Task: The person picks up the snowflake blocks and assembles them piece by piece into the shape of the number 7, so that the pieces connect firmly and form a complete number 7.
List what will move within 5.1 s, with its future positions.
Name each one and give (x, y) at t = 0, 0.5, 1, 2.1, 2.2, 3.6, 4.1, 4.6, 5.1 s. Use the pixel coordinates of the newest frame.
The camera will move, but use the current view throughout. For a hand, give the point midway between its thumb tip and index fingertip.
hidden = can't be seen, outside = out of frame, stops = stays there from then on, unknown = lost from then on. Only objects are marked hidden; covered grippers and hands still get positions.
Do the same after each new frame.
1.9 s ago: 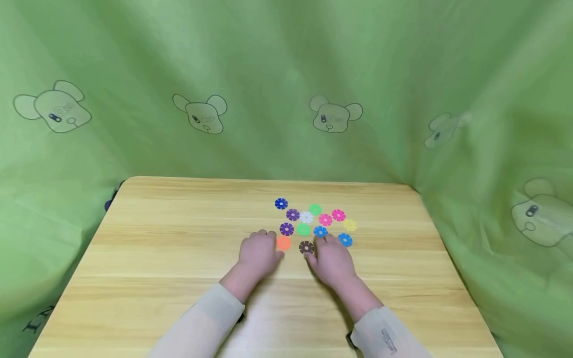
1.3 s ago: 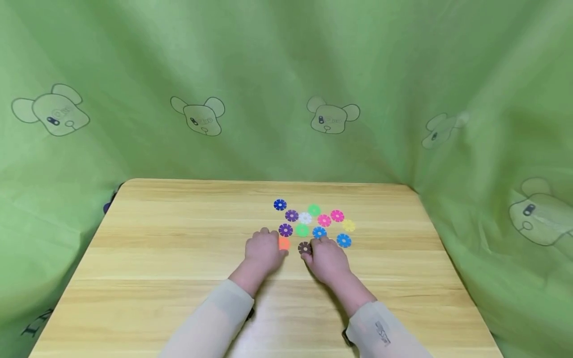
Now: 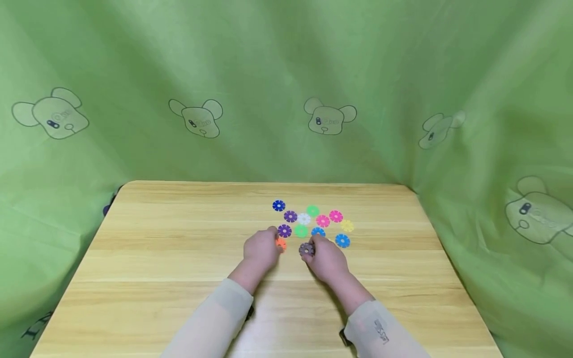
orange snowflake block: (280, 244) (280, 246) (283, 247) (287, 251) (287, 251) (288, 257) (289, 256) (284, 253) (279, 251)
brown snowflake block: (306, 250) (308, 251) (306, 249) (301, 251) (300, 251) (299, 256) stops
left hand: (294, 240) (293, 244) (296, 246) (301, 245) (302, 245) (303, 250) (305, 250) (311, 252) (306, 253)

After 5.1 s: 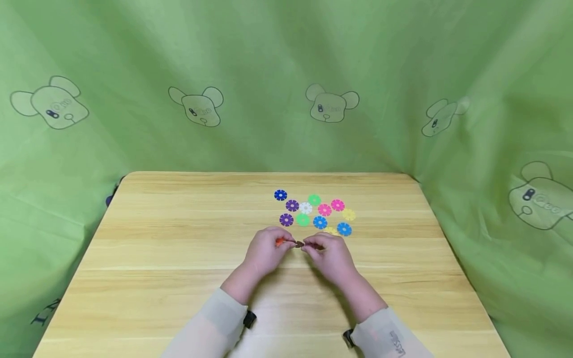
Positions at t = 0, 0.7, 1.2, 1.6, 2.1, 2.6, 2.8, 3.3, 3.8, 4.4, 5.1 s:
yellow snowflake block: (330, 232) (330, 232) (330, 232) (329, 232) (330, 234) (330, 234) (327, 236) (319, 236) (312, 240) (307, 242) (307, 244)
right hand: (317, 244) (344, 230) (344, 230) (342, 232) (342, 233) (341, 233) (341, 231) (335, 232) (328, 236) (323, 237) (324, 238)

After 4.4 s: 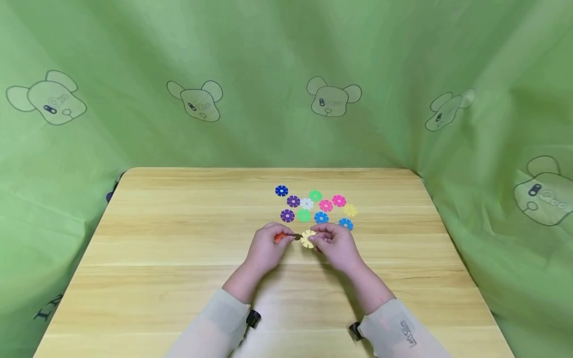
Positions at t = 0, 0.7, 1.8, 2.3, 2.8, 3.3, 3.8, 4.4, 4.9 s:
right hand: (324, 234) (325, 235) (324, 235) (323, 236) (333, 228) (356, 218) stops

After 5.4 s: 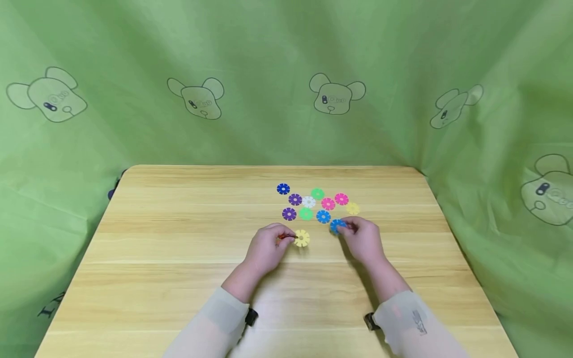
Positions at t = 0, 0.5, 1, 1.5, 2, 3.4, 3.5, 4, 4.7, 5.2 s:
yellow snowflake block: (302, 238) (303, 237) (303, 237) (303, 237) (304, 237) (305, 240) (302, 241) (300, 242) (296, 248) (294, 248)
light blue snowflake block: (338, 227) (325, 228) (319, 234) (317, 236) (318, 235) (314, 238) (312, 238) (312, 241) (306, 241) (305, 241)
left hand: (308, 236) (309, 236) (309, 235) (310, 235) (311, 235) (317, 236) (320, 238) (320, 239) (315, 240) unknown
right hand: (352, 224) (343, 229) (337, 233) (333, 236) (334, 236) (330, 239) (328, 239) (325, 241) (357, 216) (365, 207)

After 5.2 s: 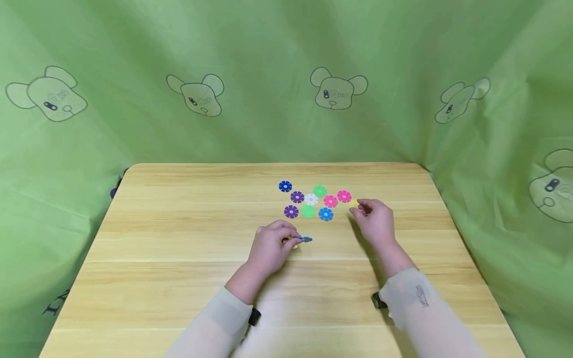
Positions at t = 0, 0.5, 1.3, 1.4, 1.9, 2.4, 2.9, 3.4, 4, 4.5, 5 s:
yellow snowflake block: (355, 206) (355, 206) (357, 205) (357, 205) (356, 211) (348, 216) (333, 223) (321, 229) (314, 235) stops
right hand: (368, 205) (371, 205) (370, 205) (371, 206) (372, 209) (364, 212) (350, 218) (338, 224) (331, 229) stops

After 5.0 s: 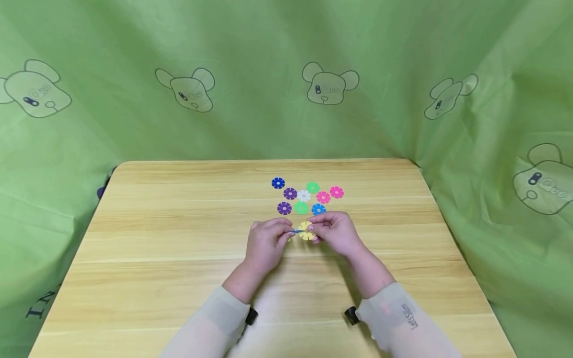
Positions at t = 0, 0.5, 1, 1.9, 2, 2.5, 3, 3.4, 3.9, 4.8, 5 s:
orange snowflake block: hidden (285, 266) (286, 280) (292, 281) (289, 282) (290, 282) (291, 282) (292, 281) stops
yellow snowflake block: hidden (301, 248) (297, 257) (292, 255) (292, 256) (293, 256) (292, 255) stops
light blue snowflake block: (297, 231) (308, 236) (302, 245) (294, 243) (294, 244) (294, 245) (294, 243) stops
yellow snowflake block: (306, 231) (313, 228) (307, 234) (295, 231) stops
light blue snowflake block: (319, 210) (319, 210) (319, 210) (319, 210) (319, 210) (319, 209) (320, 209) (321, 210) (319, 215) (309, 226) (307, 227)
right hand: (323, 224) (327, 219) (319, 223) (340, 205) (337, 207) (334, 207) (334, 209) (336, 209) (336, 213) (325, 225) (324, 226)

